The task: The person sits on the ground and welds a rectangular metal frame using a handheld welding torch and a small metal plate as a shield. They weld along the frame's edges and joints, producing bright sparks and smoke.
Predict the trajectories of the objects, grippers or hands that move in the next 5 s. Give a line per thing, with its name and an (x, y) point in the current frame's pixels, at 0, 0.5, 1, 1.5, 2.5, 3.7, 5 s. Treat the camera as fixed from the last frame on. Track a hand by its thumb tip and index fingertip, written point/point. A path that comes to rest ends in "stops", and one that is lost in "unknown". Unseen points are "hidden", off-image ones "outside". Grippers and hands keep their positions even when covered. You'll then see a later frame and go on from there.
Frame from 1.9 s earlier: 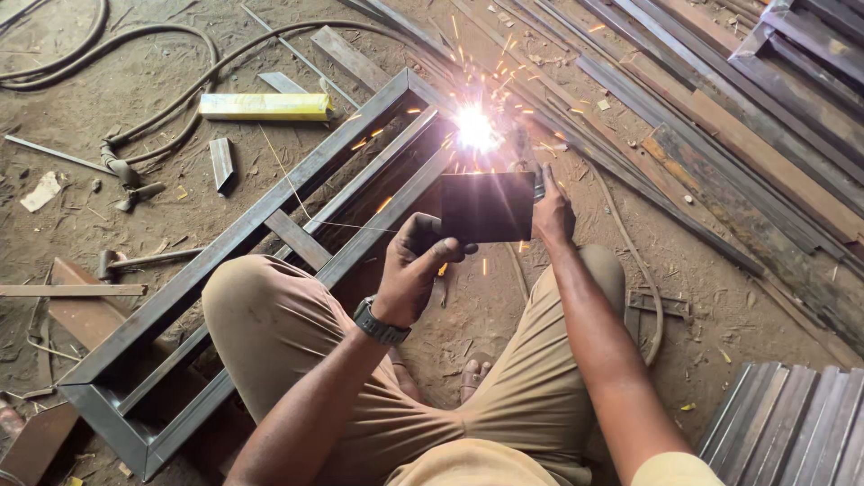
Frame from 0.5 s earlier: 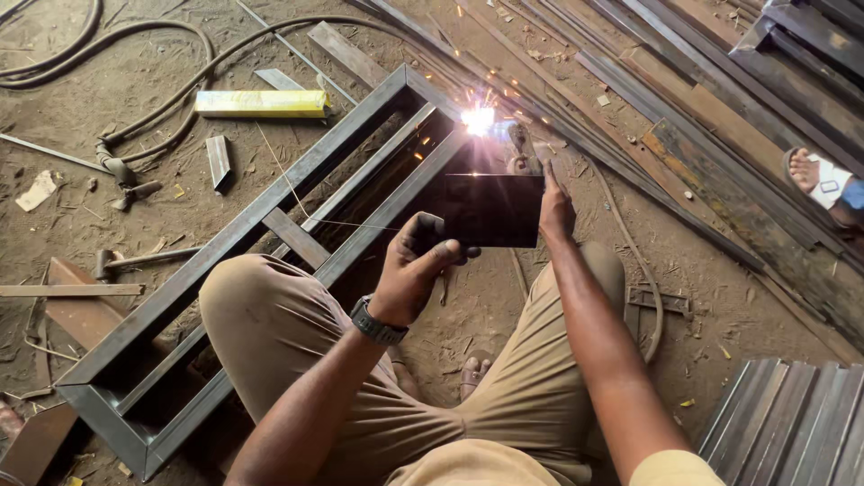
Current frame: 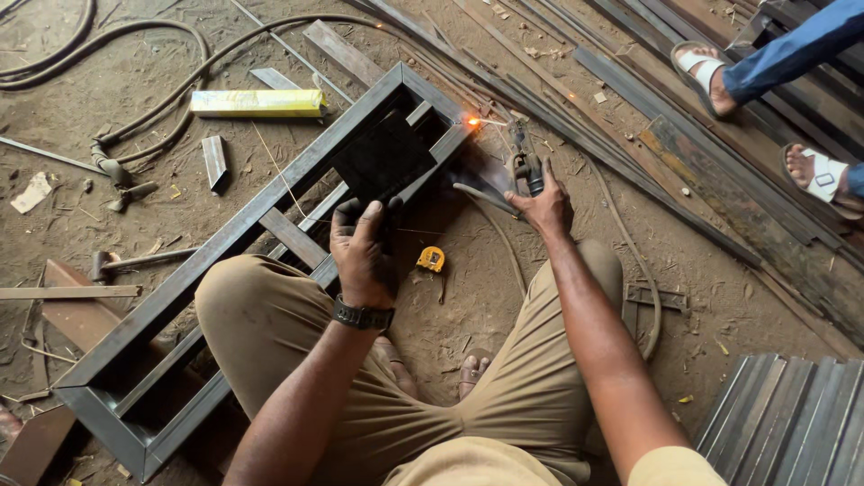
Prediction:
dark rectangular welding shield plate: (383, 158) (492, 210) (471, 187) (423, 168) (426, 174) (487, 210) (473, 198)
left hand: (377, 205)/(365, 197) (448, 243)/(443, 229) (436, 228)/(428, 216) (409, 216)/(399, 206) (404, 217)/(396, 204) (449, 243)/(443, 231) (440, 241)/(434, 222)
right hand: (506, 196)/(549, 156) (539, 188)/(553, 156) (525, 187)/(559, 157) (510, 195)/(554, 159) (507, 191)/(549, 156) (530, 189)/(543, 157) (520, 174)/(539, 156)

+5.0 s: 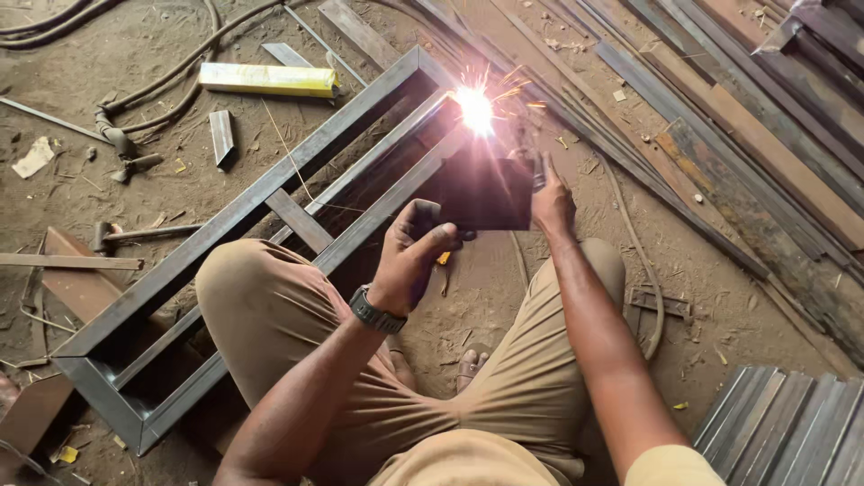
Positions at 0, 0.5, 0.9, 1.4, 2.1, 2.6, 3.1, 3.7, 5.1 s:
dark rectangular welding shield plate: (486, 194) (363, 91) (356, 129) (473, 153) (496, 164) (500, 164) (456, 145) (356, 128) (504, 169)
welding torch (electrode holder with rod): (529, 157) (531, 130) (528, 126) (533, 132) (529, 118) (536, 122) (528, 134) (554, 124) (536, 126)
left hand: (450, 237)/(445, 217) (355, 148)/(342, 140) (358, 170)/(343, 164) (435, 194)/(426, 180) (456, 203)/(450, 189) (459, 203)/(453, 191) (429, 184)/(421, 173) (353, 173)/(339, 168) (459, 204)/(455, 192)
right hand: (530, 172)/(550, 154) (509, 161)/(540, 134) (509, 160)/(544, 132) (514, 155)/(544, 136) (524, 151)/(550, 131) (523, 153)/(541, 131) (519, 169)/(545, 127) (537, 155)/(561, 128) (544, 148)/(542, 142)

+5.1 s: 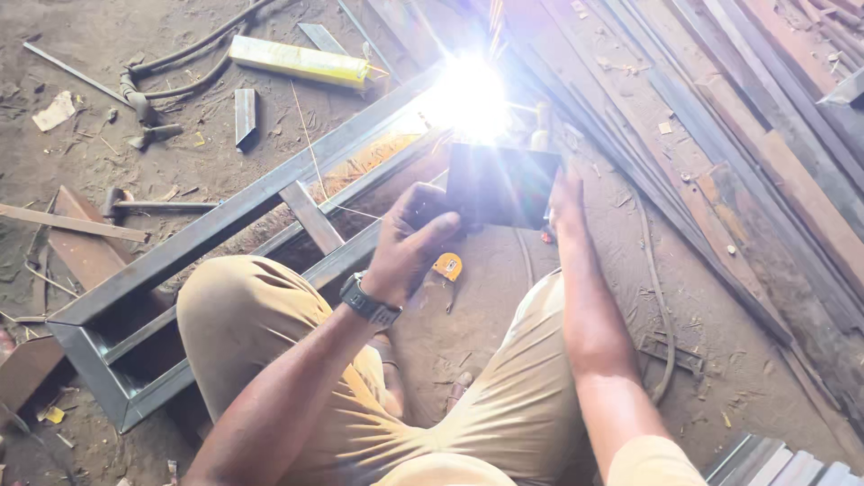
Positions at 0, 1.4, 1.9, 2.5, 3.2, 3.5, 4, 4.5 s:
dark rectangular welding shield plate: (502, 186) (498, 181) (496, 182) (388, 125) (499, 183) (496, 184) (429, 139) (443, 144)
welding torch (electrode holder with rod): (543, 136) (530, 133) (529, 133) (535, 140) (529, 133) (525, 133) (528, 136) (529, 142)
left hand: (452, 219)/(449, 205) (452, 214)/(448, 198) (451, 214)/(446, 201) (381, 174)/(368, 164) (451, 216)/(448, 200) (450, 216)/(447, 200) (407, 190)/(398, 175) (417, 194)/(408, 179)
right hand: (549, 160)/(547, 152) (554, 164)/(549, 141) (525, 165)/(547, 147) (512, 171)/(555, 141) (519, 165)/(554, 139) (536, 165)/(551, 137) (510, 170)/(552, 137) (509, 169)/(552, 138)

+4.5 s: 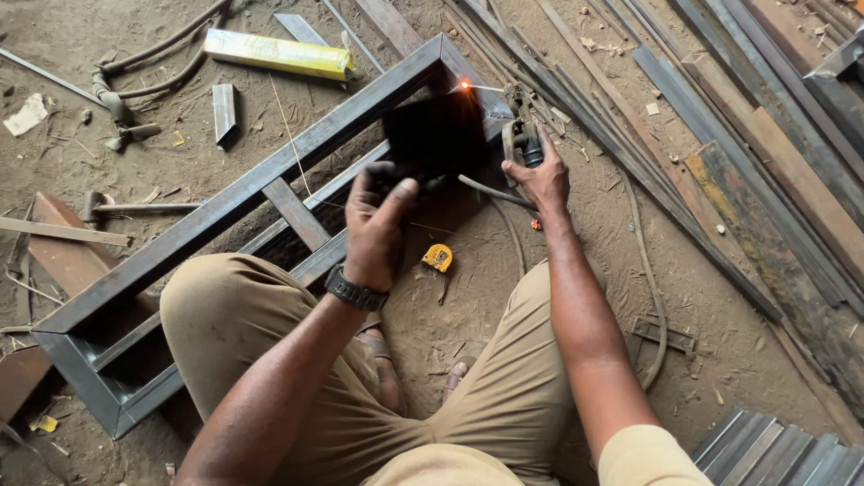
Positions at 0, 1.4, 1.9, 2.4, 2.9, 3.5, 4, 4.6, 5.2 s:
dark rectangular welding shield plate: (435, 134) (402, 129) (492, 172) (489, 172) (415, 120) (475, 161) (442, 169) (344, 208) (193, 264)
welding torch (electrode holder with rod): (522, 130) (521, 131) (520, 120) (518, 121) (523, 127) (526, 139) (522, 121) (447, 186) (382, 241)
left hand: (410, 185)/(400, 170) (389, 175)/(379, 163) (446, 210)/(443, 191) (444, 209)/(440, 193) (398, 175)/(387, 162) (433, 199)/(427, 182) (418, 207)/(411, 198) (332, 260)/(323, 250) (221, 307)/(201, 298)
right hand: (503, 158)/(546, 124) (499, 166)/(543, 126) (535, 152)/(541, 132) (525, 155)/(538, 137) (504, 161)/(546, 125) (504, 156)/(541, 129) (503, 159)/(540, 122) (450, 212)/(449, 151) (383, 288)/(401, 244)

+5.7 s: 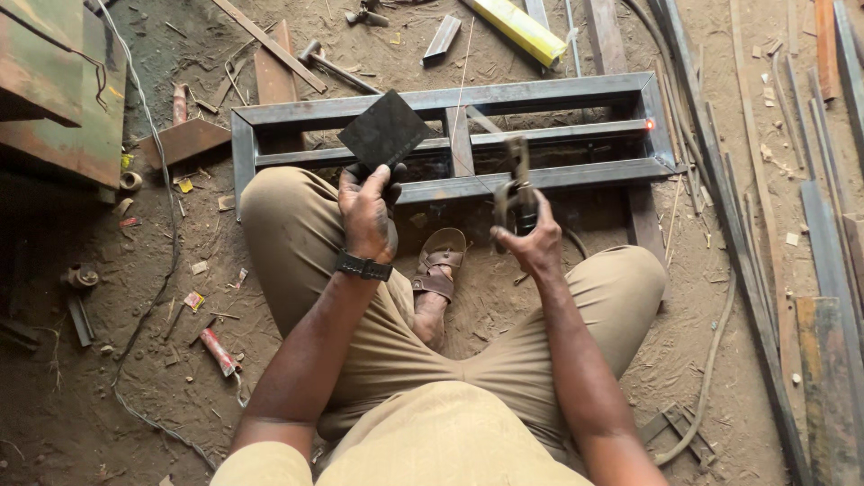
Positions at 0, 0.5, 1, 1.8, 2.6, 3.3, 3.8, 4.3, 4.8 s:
dark rectangular welding shield plate: (385, 131) (398, 124) (385, 133) (466, 176) (459, 175) (393, 150) (430, 159) (459, 174) (456, 173)
welding torch (electrode holder with rod): (520, 189) (522, 200) (499, 191) (502, 205) (500, 203) (490, 183) (490, 184) (498, 205) (496, 209)
left hand: (383, 167)/(374, 158) (394, 164)/(384, 155) (384, 173)/(373, 164) (440, 203)/(435, 193) (435, 202)/(429, 194) (389, 185)/(378, 175) (413, 192)/(407, 184) (433, 201)/(431, 191) (431, 199)/(429, 190)
right hand: (490, 232)/(529, 190) (497, 240)/(534, 206) (477, 230)/(515, 191) (472, 225)/(513, 186) stops

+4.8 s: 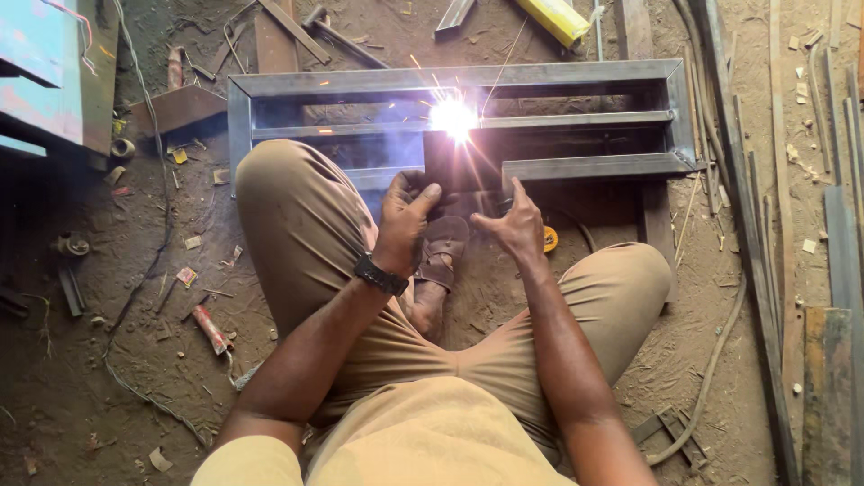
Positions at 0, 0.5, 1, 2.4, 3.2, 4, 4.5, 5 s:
dark rectangular welding shield plate: (463, 161) (399, 129) (438, 142) (464, 160) (408, 130) (465, 163) (418, 170) (414, 166)
welding torch (electrode holder with rod): (502, 200) (496, 171) (497, 173) (500, 196) (496, 171) (496, 199) (521, 203) (516, 202)
left hand: (435, 186)/(433, 176) (390, 167)/(381, 158) (416, 176)/(411, 165) (435, 186)/(432, 176) (396, 170)/(387, 159) (436, 190)/(432, 180) (410, 206)/(403, 195) (408, 205)/(401, 193)
right hand: (473, 220)/(520, 177) (475, 216)/(522, 175) (474, 217)/(521, 176) (473, 221)/(519, 179) (474, 217)/(519, 173) (474, 220)/(517, 175) (511, 245)/(548, 193) (509, 246)/(544, 196)

